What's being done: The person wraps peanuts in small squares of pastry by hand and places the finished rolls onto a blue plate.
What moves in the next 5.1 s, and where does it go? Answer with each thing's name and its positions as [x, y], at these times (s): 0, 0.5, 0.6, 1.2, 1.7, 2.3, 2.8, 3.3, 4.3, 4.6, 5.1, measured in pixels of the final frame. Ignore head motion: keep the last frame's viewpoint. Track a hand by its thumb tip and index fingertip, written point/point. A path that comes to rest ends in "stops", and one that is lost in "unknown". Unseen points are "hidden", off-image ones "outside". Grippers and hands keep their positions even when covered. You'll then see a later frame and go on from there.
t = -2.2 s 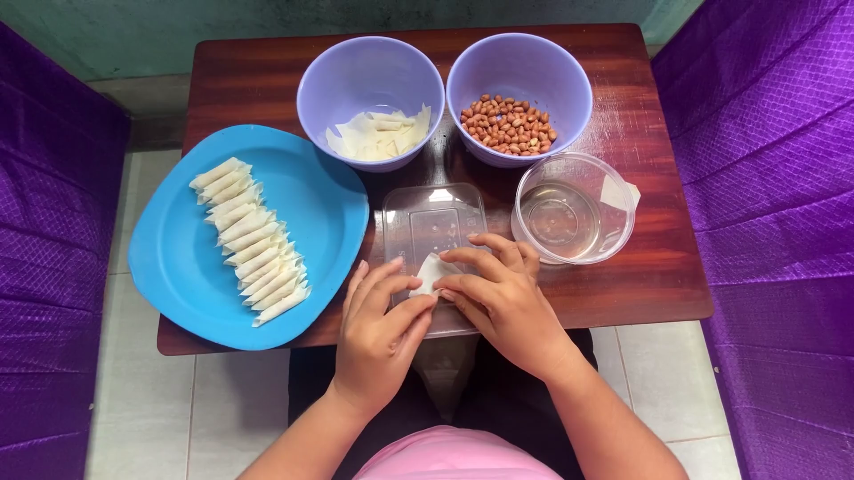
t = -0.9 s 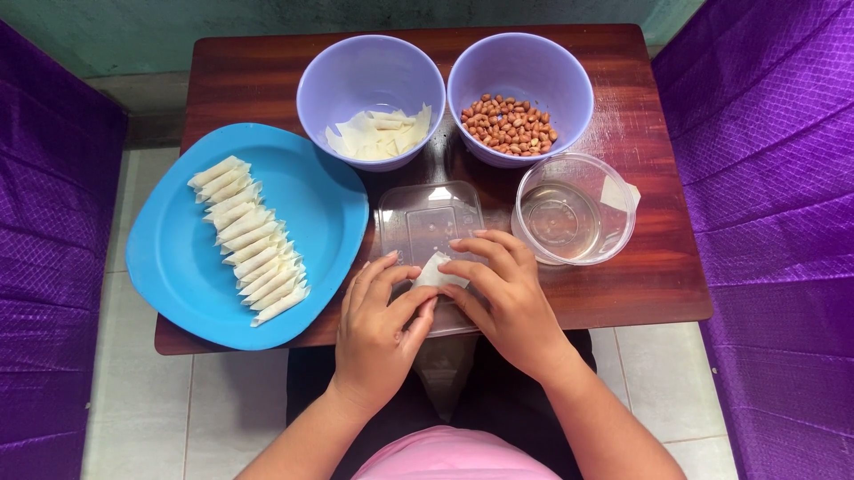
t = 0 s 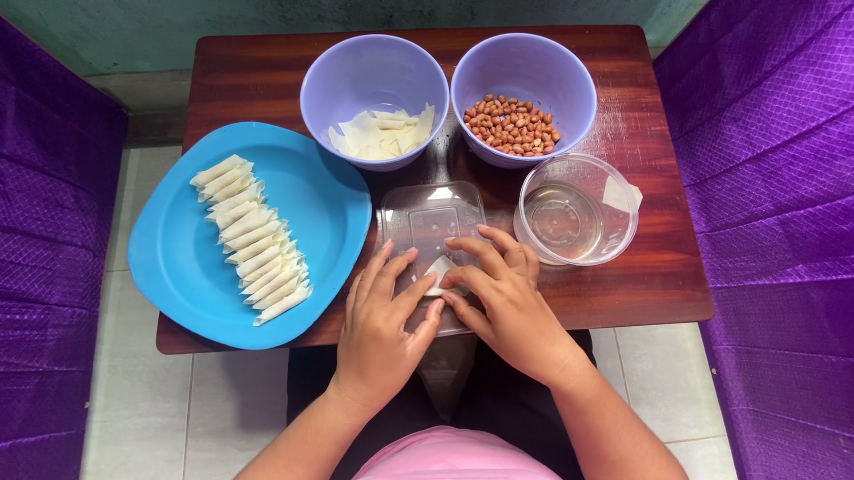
right hand: [447, 297]/[448, 289] [448, 295]/[445, 287] [449, 295]/[446, 287] [450, 296]/[447, 287] [448, 288]/[445, 279] [450, 289]/[445, 280] [448, 293]/[442, 283] [449, 288]/[446, 281] [549, 267]/[565, 266] [547, 265]/[566, 264] [488, 292]/[456, 278]

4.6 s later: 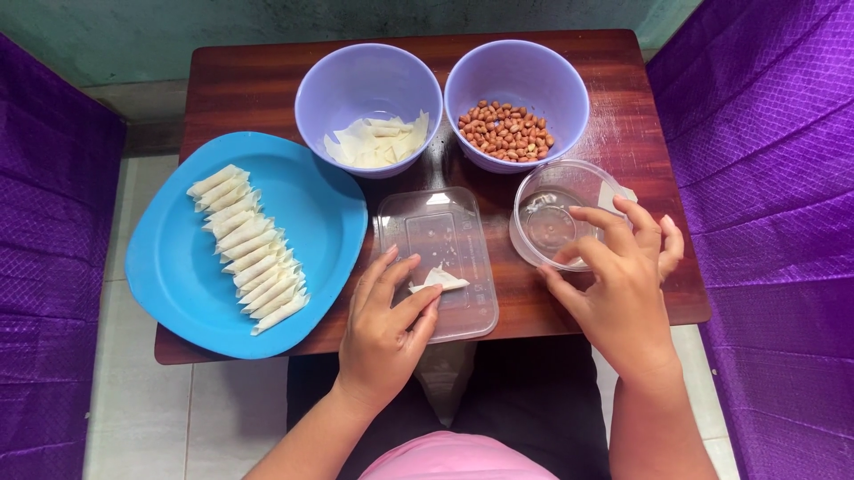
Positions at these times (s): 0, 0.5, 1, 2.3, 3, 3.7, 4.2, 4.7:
white pastry square rolled around peanuts: [439, 281] [432, 284] [422, 291] [436, 289] [427, 286] stops
left hand: [431, 297]/[437, 291] [435, 302]/[440, 294] [431, 302]/[436, 294] [432, 304]/[433, 294] [429, 293]/[429, 278] [430, 288]/[424, 278] [428, 292]/[426, 274] [430, 292]/[428, 273]
right hand: [543, 270]/[562, 269] [484, 299]/[452, 286] [450, 290]/[436, 281] [443, 301]/[433, 262] [442, 291]/[439, 279] stops

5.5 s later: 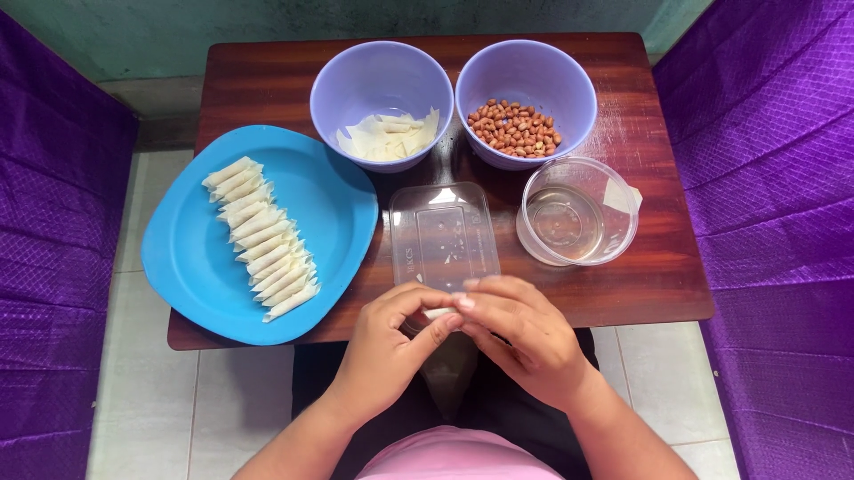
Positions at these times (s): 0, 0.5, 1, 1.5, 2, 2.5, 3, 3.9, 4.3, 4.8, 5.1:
white pastry square rolled around peanuts: [443, 313] [458, 315] [404, 319] [280, 278] [223, 190] [232, 189] [232, 194] hidden hidden hidden hidden
small white pastry square: hidden hidden hidden hidden hidden hidden hidden hidden hidden [379, 106] [437, 248]
left hand: [460, 316]/[464, 307] [455, 322]/[457, 300] [396, 330]/[395, 311] [275, 288]/[264, 275] [209, 207]/[207, 187] [212, 212]/[218, 195] [210, 208]/[216, 194] [350, 118]/[356, 108] [342, 132]/[356, 135] [366, 114]/[376, 109] [424, 237]/[442, 219]
right hand: [468, 326]/[466, 304] [471, 326]/[473, 293] [419, 327]/[420, 281] [284, 281]/[277, 245] [245, 190]/[221, 163] [255, 187]/[231, 162] [254, 186]/[236, 157] [389, 125]/[392, 118] [380, 115]/[386, 127] [387, 112]/[387, 103] [454, 238]/[447, 218]

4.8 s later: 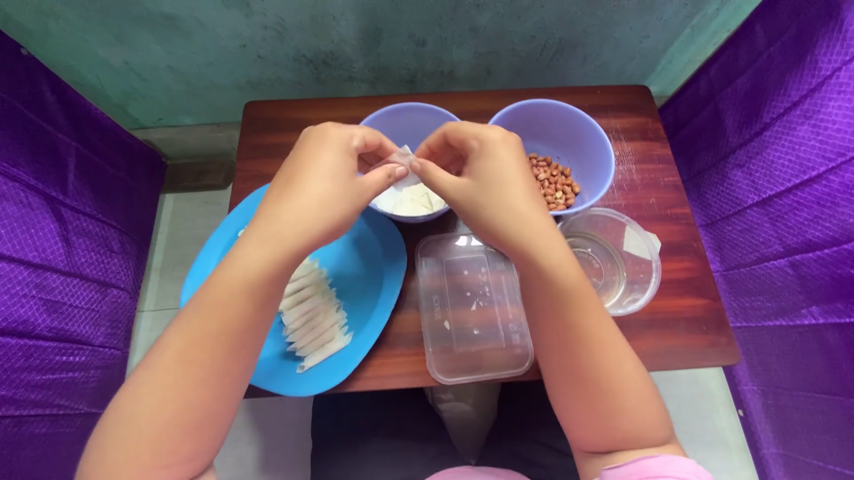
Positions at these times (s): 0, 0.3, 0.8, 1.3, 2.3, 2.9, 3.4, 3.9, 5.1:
small white pastry square: [406, 165] [465, 301] [482, 318] [468, 314] [468, 328] stops
left hand: [395, 175]/[404, 169] [455, 293]/[470, 274] [459, 343]/[460, 310] [460, 346]/[466, 317] [492, 187]/[480, 189] [503, 188]/[502, 182] [497, 176]/[498, 172] [507, 186]/[507, 188] [493, 176]/[494, 185]
right hand: [416, 173]/[415, 164] [481, 291]/[474, 273] [507, 321]/[498, 294] [489, 333]/[480, 309] [559, 198]/[552, 158] [540, 199]/[535, 180] [560, 168]/[548, 165] [526, 203]/[514, 167] [544, 194]/[536, 191]

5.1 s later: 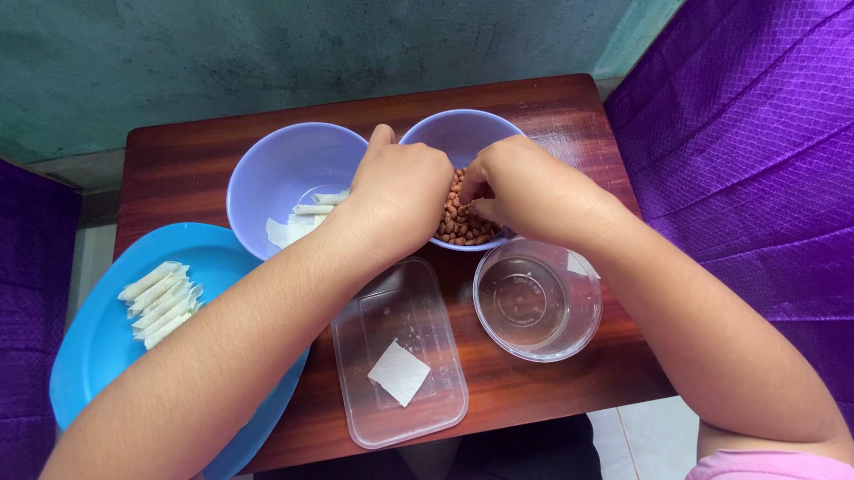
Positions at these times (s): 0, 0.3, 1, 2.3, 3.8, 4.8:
left hand: [423, 192]/[425, 201] [429, 199]/[431, 205] [427, 210]/[438, 208] [465, 267]/[451, 268] [404, 403]/[400, 372] [401, 393]/[395, 380]
right hand: [478, 210]/[470, 207] [469, 219]/[470, 220] [461, 217]/[468, 219] [479, 252]/[488, 244] [408, 391]/[403, 385] [406, 401]/[396, 388]

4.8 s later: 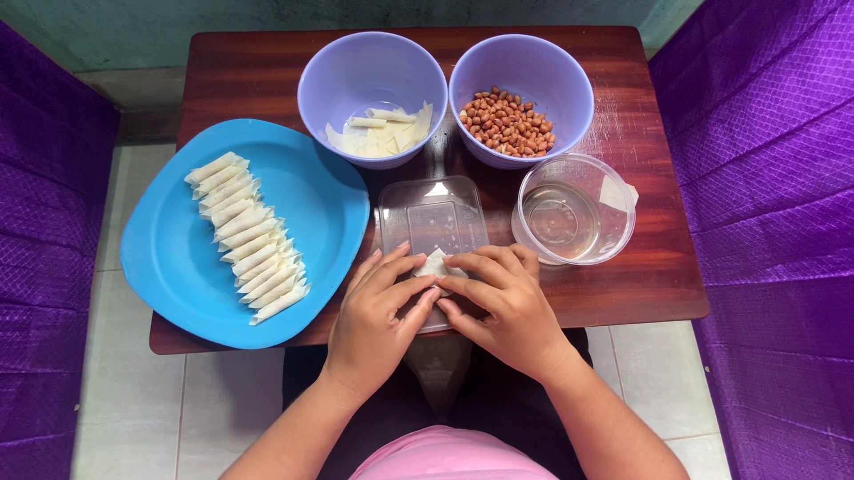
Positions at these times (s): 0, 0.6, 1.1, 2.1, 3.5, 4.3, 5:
right hand: [445, 297]/[439, 283] [446, 289]/[444, 287] [444, 288]/[442, 283] [441, 290]/[444, 285] [443, 287]/[446, 283] [439, 280]/[445, 279] [440, 276]/[446, 276]

